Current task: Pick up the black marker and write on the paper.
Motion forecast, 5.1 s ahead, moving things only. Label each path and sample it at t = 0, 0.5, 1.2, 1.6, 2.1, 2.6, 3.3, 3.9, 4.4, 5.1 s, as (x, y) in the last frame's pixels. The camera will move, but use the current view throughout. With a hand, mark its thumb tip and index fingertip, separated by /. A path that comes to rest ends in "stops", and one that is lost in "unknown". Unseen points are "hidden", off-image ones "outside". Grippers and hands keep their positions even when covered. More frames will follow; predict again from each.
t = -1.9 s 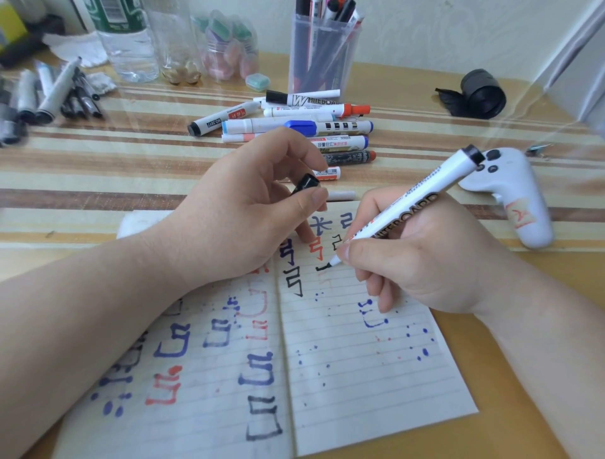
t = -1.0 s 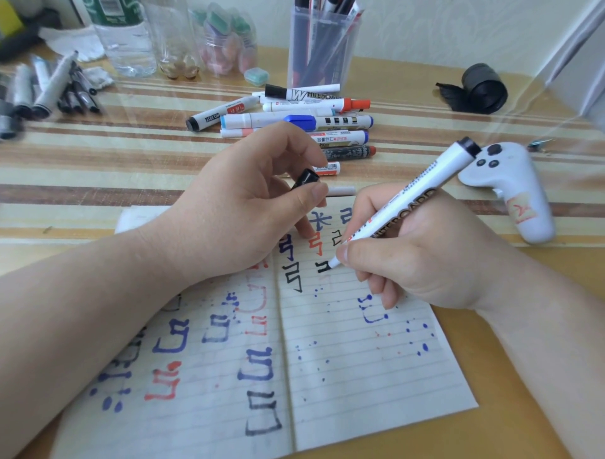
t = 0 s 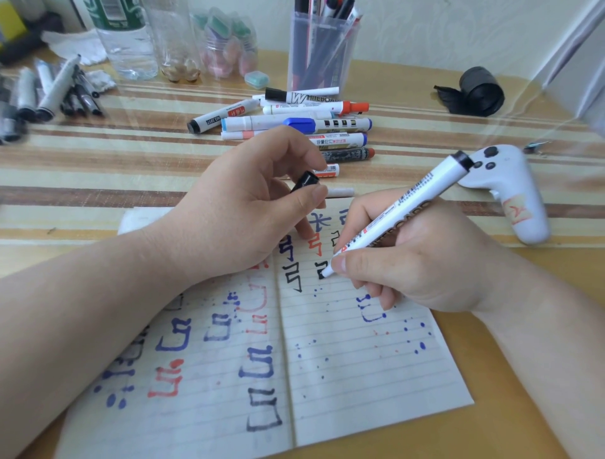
black whiteboard marker: (399, 212) (403, 207) (413, 195) (455, 169) (428, 181) (390, 178) (320, 212) (365, 170) (353, 167) (343, 1)
black marker cap: (305, 182) (306, 182) (309, 191) (321, 204) (323, 208) (303, 184) hidden hidden (301, 220) (324, 94)
left hand: (321, 186)/(318, 170) (322, 187)/(318, 170) (329, 208)/(316, 182) (337, 216)/(337, 195) (339, 216)/(341, 201) (331, 198)/(334, 199) (322, 129)/(319, 200) (314, 141)/(297, 177) (302, 147)/(294, 170) (275, 129)/(274, 147)
right hand: (327, 261)/(344, 262) (329, 252)/(338, 258) (345, 239)/(353, 240) (385, 191)/(381, 191) (352, 201)/(366, 192) (388, 149)/(379, 170) (340, 208)/(363, 212) (363, 175)/(359, 165) (345, 172)/(343, 169) (324, 46)/(341, 2)

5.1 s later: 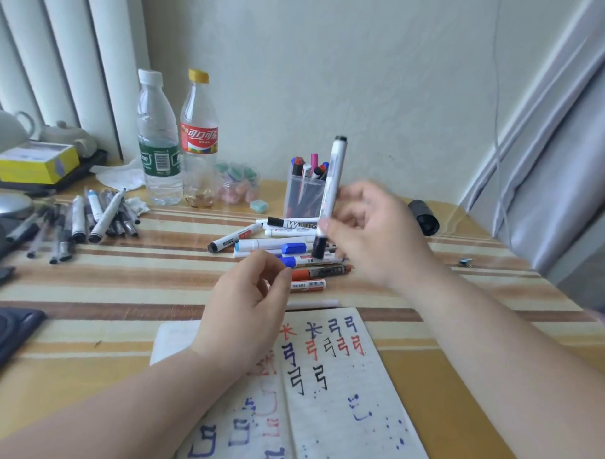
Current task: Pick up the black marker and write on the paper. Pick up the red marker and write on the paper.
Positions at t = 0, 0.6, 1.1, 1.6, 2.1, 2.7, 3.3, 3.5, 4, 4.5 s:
black whiteboard marker: (330, 195) (331, 120) (327, 121) (315, 173) hidden hidden hidden hidden hidden hidden
black marker cap: (320, 247) (318, 157) (312, 159) hidden hidden hidden hidden hidden hidden hidden
red whiteboard marker: (304, 285) (304, 285) (304, 285) (304, 285) (304, 285) (292, 286) (342, 275) (358, 278) (471, 249) (396, 320)
red marker cap: hidden hidden hidden hidden (264, 291) (261, 287) (276, 295) (281, 298) (298, 307) (317, 314)
left hand: (286, 267)/(286, 280) (290, 273)/(287, 286) (290, 271)/(285, 262) (289, 270)/(284, 262) (255, 245)/(260, 265) (232, 229)/(257, 266) (321, 293)/(316, 302) (333, 299)/(332, 309) (301, 262)/(321, 279) (310, 310)/(327, 302)
right hand: (320, 220)/(330, 201) (327, 146)/(357, 74) (323, 146)/(355, 78) (320, 142)/(322, 132) (321, 297)/(312, 285) (313, 292)/(308, 284) (361, 249)/(364, 264) (334, 277)/(337, 288) (434, 238)/(459, 251) (358, 348)/(362, 344)

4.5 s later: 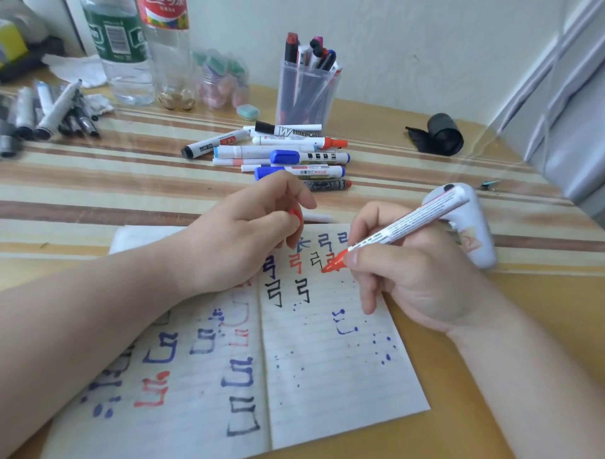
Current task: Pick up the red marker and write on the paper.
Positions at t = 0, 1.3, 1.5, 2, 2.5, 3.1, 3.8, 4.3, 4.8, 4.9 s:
red whiteboard marker: (397, 230) (381, 238) (381, 239) (387, 237) (390, 240) (385, 244) (386, 249) stops
red marker cap: (296, 215) (310, 235) (310, 236) stops
left hand: (292, 217)/(314, 210) (320, 239)/(333, 223) (319, 240)/(334, 223) (321, 242)/(333, 225) (320, 242)/(332, 225) stops
right hand: (347, 262)/(352, 257) (338, 261)/(343, 266) (339, 262)/(343, 266) (346, 260)/(351, 266) (347, 263)/(349, 270) (341, 266)/(346, 273) (338, 269)/(346, 275) (341, 273)/(344, 276) (346, 269)/(353, 275) (347, 270)/(352, 276)

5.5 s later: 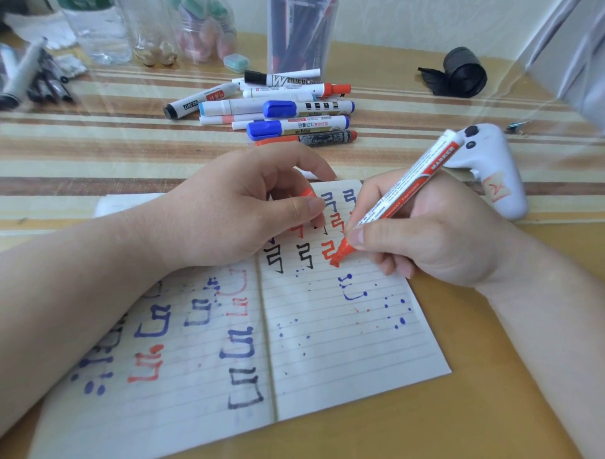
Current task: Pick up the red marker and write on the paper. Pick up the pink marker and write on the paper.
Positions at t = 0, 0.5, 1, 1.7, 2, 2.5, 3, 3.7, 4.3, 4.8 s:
red whiteboard marker: (399, 195) (429, 157) (418, 167) (343, 172) (326, 181) (330, 184) (369, 119) outside outside (318, 21)
red marker cap: (308, 194) (312, 196) (311, 201) (271, 154) (293, 170) (293, 175) (319, 174) outside hidden hidden
left hand: (321, 202)/(332, 184) (329, 219)/(325, 194) (335, 222)/(329, 202) (315, 153)/(316, 164) (316, 113)/(307, 171) (309, 118)/(306, 176) (323, 189)/(314, 175) (255, 114)/(247, 121) (256, 133)/(255, 132) (227, 130)/(245, 125)
right hand: (353, 231)/(358, 238) (365, 187)/(373, 190) (353, 192)/(352, 188) (385, 158)/(366, 173) (354, 167)/(368, 189) (352, 164)/(369, 190) (355, 118)/(352, 129) outside outside (306, 69)/(290, 67)

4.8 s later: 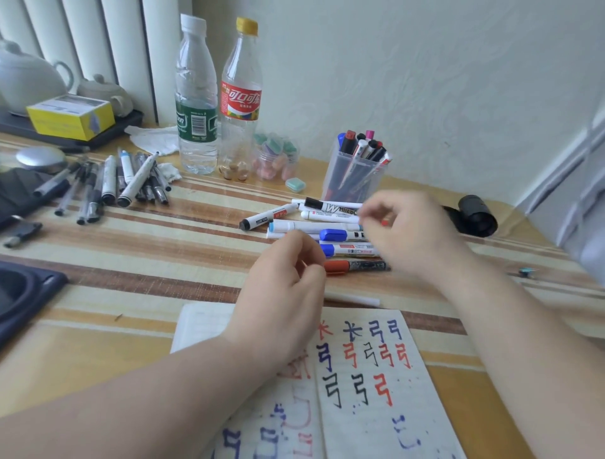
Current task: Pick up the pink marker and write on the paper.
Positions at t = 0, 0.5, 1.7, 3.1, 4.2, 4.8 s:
slim white pink-tipped marker: (346, 298) (338, 295) (413, 267) (459, 348) (456, 347) (460, 351)
translucent pink-marker cap: hidden (299, 282) hidden (345, 323) (347, 326) (350, 325)
left hand: (307, 265)/(325, 267) (271, 252)/(291, 242) (388, 294)/(397, 325) (335, 328)/(385, 310) (337, 331)/(386, 324) (345, 330)/(385, 320)
right hand: (366, 218)/(356, 218) (360, 304)/(351, 298) (396, 275)/(373, 281) (415, 375)/(421, 380) (407, 367)/(420, 375) (413, 376)/(427, 385)

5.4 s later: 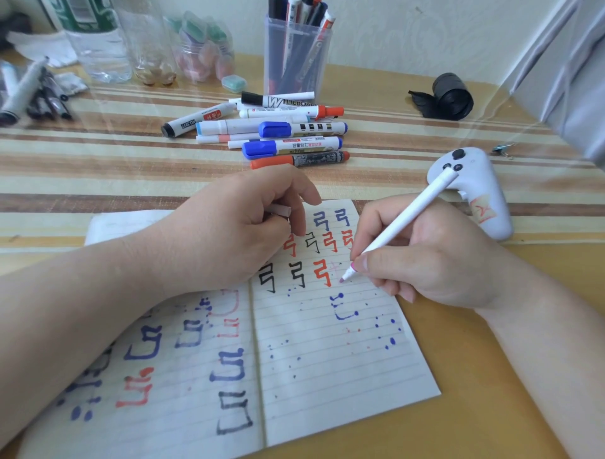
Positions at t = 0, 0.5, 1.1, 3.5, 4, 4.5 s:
slim white pink-tipped marker: (399, 223) (401, 213) (398, 217) (318, 225) (338, 164) (324, 4)
translucent pink-marker cap: (278, 210) (279, 209) (280, 203) hidden (257, 186) (273, 54)
left hand: (272, 218)/(319, 203) (275, 214)/(320, 203) (275, 207)/(318, 203) (290, 144)/(302, 206) (243, 76)/(253, 202) (224, 103)/(212, 161)
right hand: (358, 261)/(363, 264) (353, 241)/(364, 246) (354, 249)/(363, 256) (338, 201)/(364, 225) (399, 165)/(390, 154) outside

